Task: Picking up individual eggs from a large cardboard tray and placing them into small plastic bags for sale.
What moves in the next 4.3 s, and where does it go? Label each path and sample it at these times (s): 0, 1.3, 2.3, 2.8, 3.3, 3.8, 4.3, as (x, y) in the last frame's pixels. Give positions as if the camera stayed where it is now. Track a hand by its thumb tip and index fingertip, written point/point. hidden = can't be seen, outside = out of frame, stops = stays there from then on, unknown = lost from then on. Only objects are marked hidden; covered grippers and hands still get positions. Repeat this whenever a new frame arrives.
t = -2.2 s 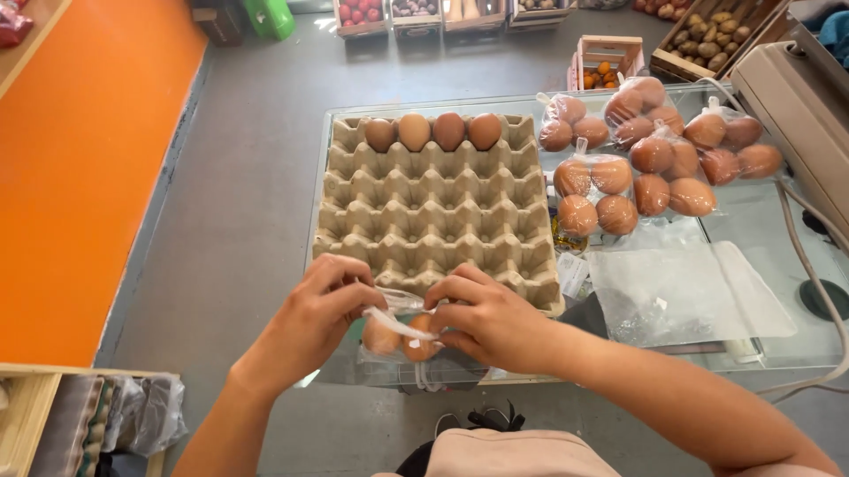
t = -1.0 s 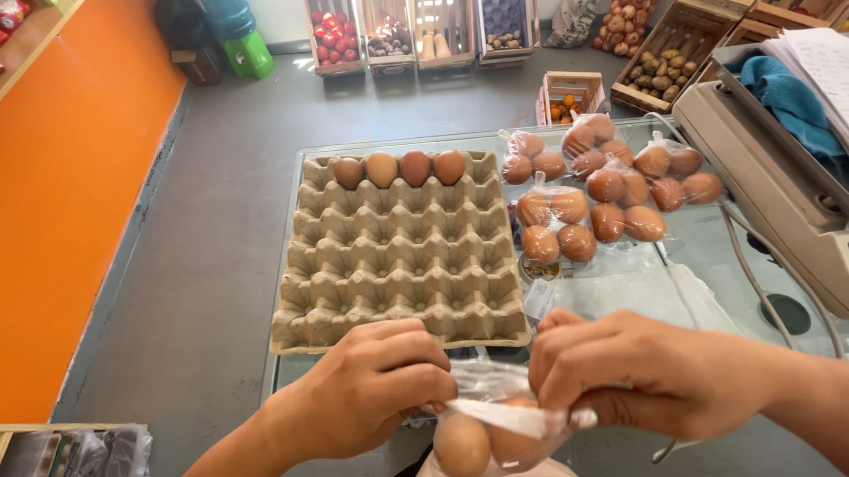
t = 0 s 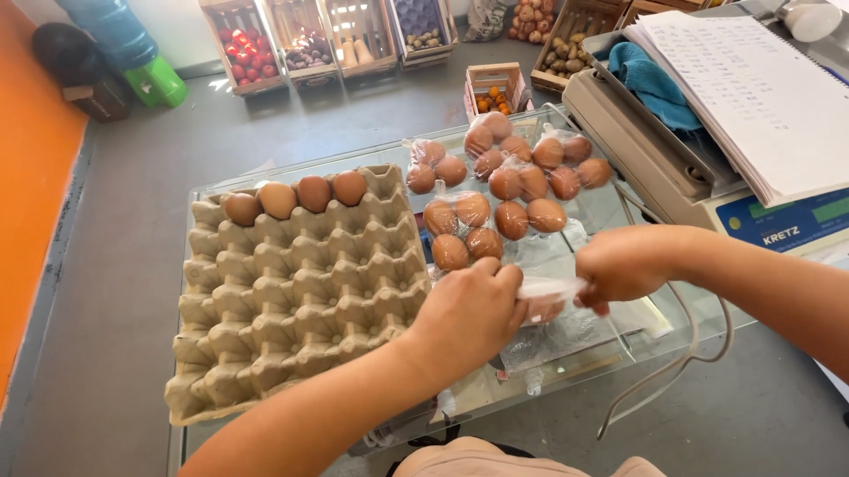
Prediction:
small plastic bag with two eggs: (541, 302) (539, 324) (532, 319) (534, 322) (544, 336) (542, 336) (536, 341)
left hand: (517, 300)/(502, 296) (535, 281)/(531, 276) (527, 303)/(496, 280) (520, 306)/(506, 288) (529, 319)/(516, 316) (527, 307)/(536, 320) (531, 291)/(526, 297)
right hand: (577, 302)/(602, 301) (525, 305)/(535, 306) (535, 290)/(523, 288) (534, 305)/(528, 260) (544, 325)/(517, 301) (552, 317)/(509, 277) (544, 317)/(515, 294)

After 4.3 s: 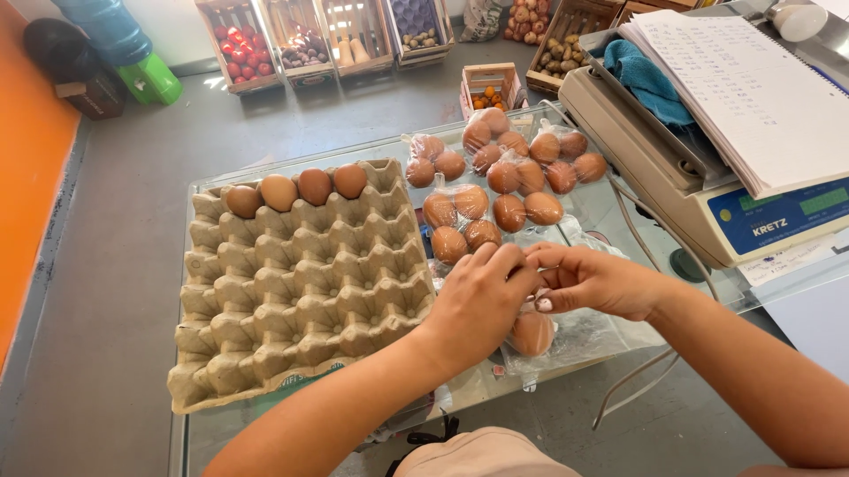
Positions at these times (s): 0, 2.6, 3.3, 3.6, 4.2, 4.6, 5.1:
clear plastic egg bag: (459, 220) (459, 220) (459, 220) (449, 224) (449, 232) (460, 238) (486, 226)
left hand: (526, 280)/(521, 286) outside/(269, 462) (381, 371)/(388, 372) (291, 439)/(300, 432) (220, 476)/(233, 454) (420, 292)/(422, 287) (488, 230)/(478, 238)

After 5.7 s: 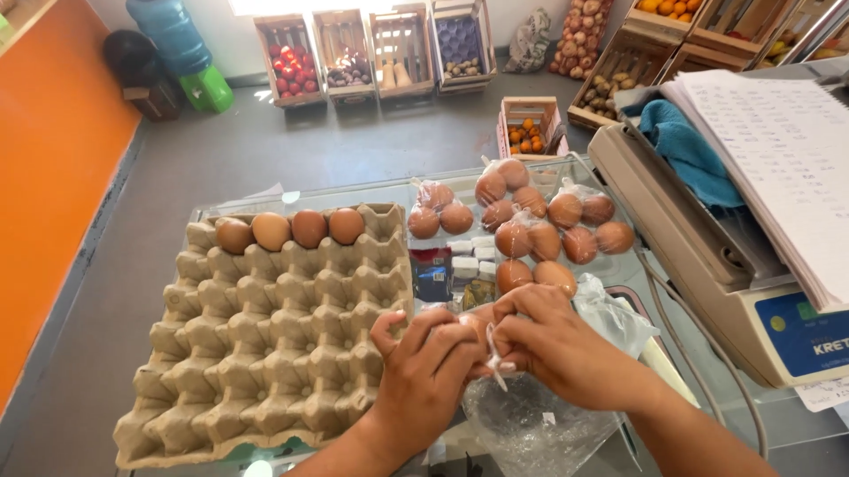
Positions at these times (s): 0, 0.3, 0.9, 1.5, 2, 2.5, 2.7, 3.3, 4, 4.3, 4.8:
clear plastic egg bag: (486, 341) (492, 337) (490, 352) (496, 344) (491, 335) (490, 406) (501, 406) (501, 398) (496, 389) (490, 380) (487, 382)
brown egg: hidden hidden hidden (469, 357) (460, 331) (467, 369) (480, 394) (475, 385) (403, 217) (372, 220) (376, 225)
brown egg: hidden hidden hidden (517, 360) (518, 381) (509, 431) (520, 462) (515, 448) (483, 414) (470, 408) (470, 399)
brown egg: hidden hidden hidden hidden (466, 405) (448, 453) (455, 475) (455, 465) (450, 464) stops
brown egg: hidden hidden hidden hidden (515, 411) outside outside outside outside (493, 465) (497, 469)
left hand: (488, 355)/(477, 362) (468, 346)/(466, 344) (461, 348)/(469, 336) (508, 390)/(457, 294) (476, 374)/(475, 327) (457, 407)/(487, 369) (466, 425)/(501, 396) (466, 415)/(496, 405) (450, 405)/(496, 377) (447, 396)/(493, 388) (447, 402)/(493, 385)
right hand: (501, 351)/(509, 360) (517, 320)/(520, 328) (517, 326)/(511, 315) (556, 315)/(542, 313) (500, 343)/(502, 288) (473, 362)/(485, 361) (500, 372)/(471, 374) (501, 400)/(477, 355) (402, 243)/(397, 201) (374, 237)/(365, 207) (487, 298)/(470, 298)

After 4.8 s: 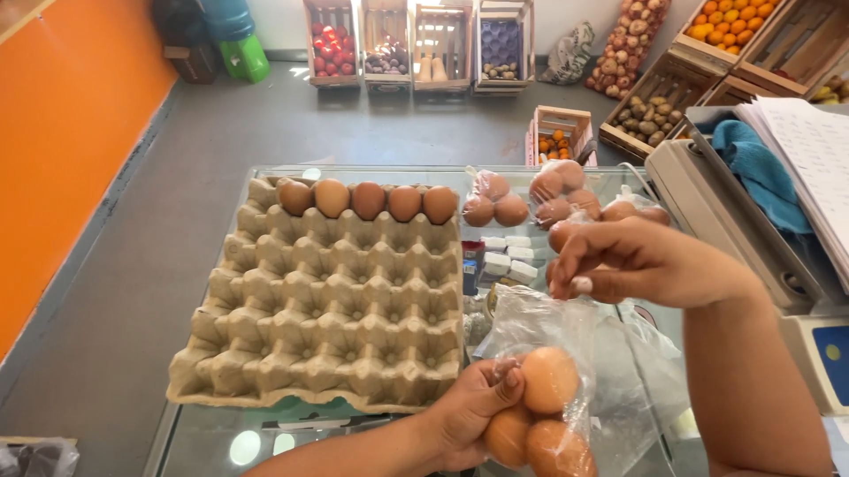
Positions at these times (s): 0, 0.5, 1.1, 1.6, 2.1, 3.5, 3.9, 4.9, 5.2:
clear plastic egg bag: (544, 371) (544, 372) (566, 379) (551, 369) (553, 356) (544, 370) (579, 278) (537, 273) (502, 281)
brown egg: (548, 379) (533, 374) (543, 380) (541, 230) (275, 183) (261, 198) stops
brown egg: (511, 436) (536, 427) (539, 439) (516, 439) (507, 425) (527, 440) (597, 322) (533, 305) (573, 334)
brown egg: (560, 452) (561, 443) (560, 455) (558, 455) (561, 416) (558, 444) (541, 325) (478, 316) (439, 308)
left hand: (519, 380)/(553, 374) (517, 374)/(555, 368) (529, 399)/(564, 388) (523, 380)/(556, 359) (533, 362)/(547, 383) (509, 357)/(532, 366) (500, 275)/(547, 273) (461, 262)/(473, 278) (421, 259)/(434, 268)
right hand: (580, 283)/(561, 282) (556, 340)/(560, 337) (590, 347)/(600, 321) (546, 263)/(524, 209) (303, 193)/(260, 165) (566, 299)/(571, 308) (655, 234)/(637, 244) (507, 311)/(506, 258) (536, 329)/(520, 255)

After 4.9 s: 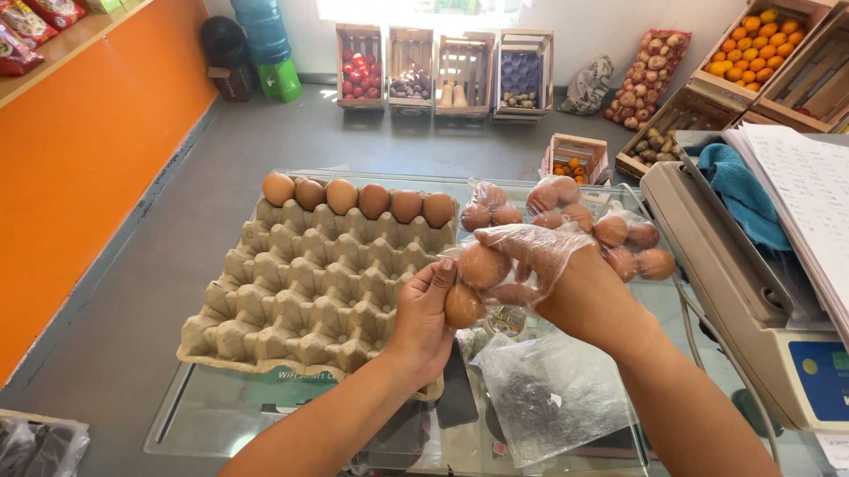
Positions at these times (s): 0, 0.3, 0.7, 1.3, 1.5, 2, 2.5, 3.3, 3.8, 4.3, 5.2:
clear plastic egg bag: (517, 268) (482, 271) (327, 170) (304, 167) (300, 166) (386, 179) (491, 240) (490, 265) (317, 144) (365, 160) (430, 252)
cardboard egg tray: (332, 285) (332, 285) (332, 285) (332, 285) (333, 297) (352, 278) stops
brown egg: (483, 265) (511, 277) (447, 233) (442, 223) stops
brown egg: (463, 306) (425, 295) (309, 251) (300, 249) (298, 250) (373, 261) (427, 271) (469, 275) (492, 168) (406, 219) (411, 221)
left hand: (449, 255)/(460, 271) (412, 249)/(424, 259) (280, 211)/(298, 218) (279, 221)/(291, 221) (284, 226)/(295, 215) (337, 235)/(385, 232) (419, 277)/(433, 241) (438, 291)/(447, 257) (301, 217)/(291, 188) (341, 223)/(302, 186) (339, 239)/(345, 240)
right hand: (487, 300)/(489, 251) (511, 315)/(500, 247) (441, 253)/(452, 214) (432, 310)/(437, 259) (415, 421)/(406, 351) (460, 379)/(458, 337) (553, 216)/(535, 226) (483, 303)/(457, 242) (488, 201)/(486, 145) (417, 229)/(407, 206) (514, 274)/(477, 216)

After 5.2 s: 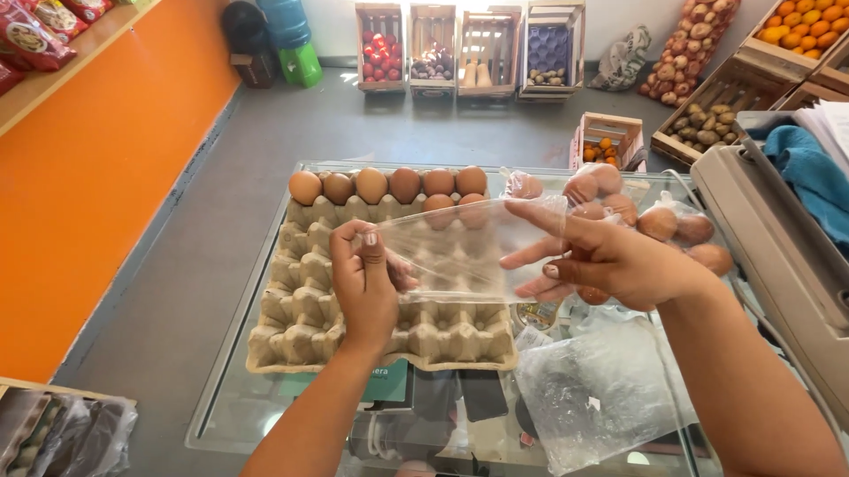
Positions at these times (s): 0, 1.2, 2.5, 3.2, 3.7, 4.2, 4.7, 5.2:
clear plastic egg bag: (464, 249) (646, 400) (634, 396) stops
knotted plastic bag of four eggs: (600, 278) (600, 278) (615, 265) (626, 270) (601, 321) (605, 321) (595, 328) (591, 304)
left hand: (369, 234)/(375, 234) (605, 459)/(626, 407) (582, 468)/(626, 423) (614, 450)/(617, 417) (555, 303)/(563, 279) (574, 318)/(558, 304) (570, 321)/(555, 310) (561, 295)/(548, 287)
right hand: (553, 271)/(513, 209) (666, 368)/(670, 355) (617, 226)/(617, 225) (628, 246)/(618, 252) (584, 282)/(580, 278) (590, 288)/(578, 291) (583, 310)/(585, 305) (611, 269)/(619, 268)

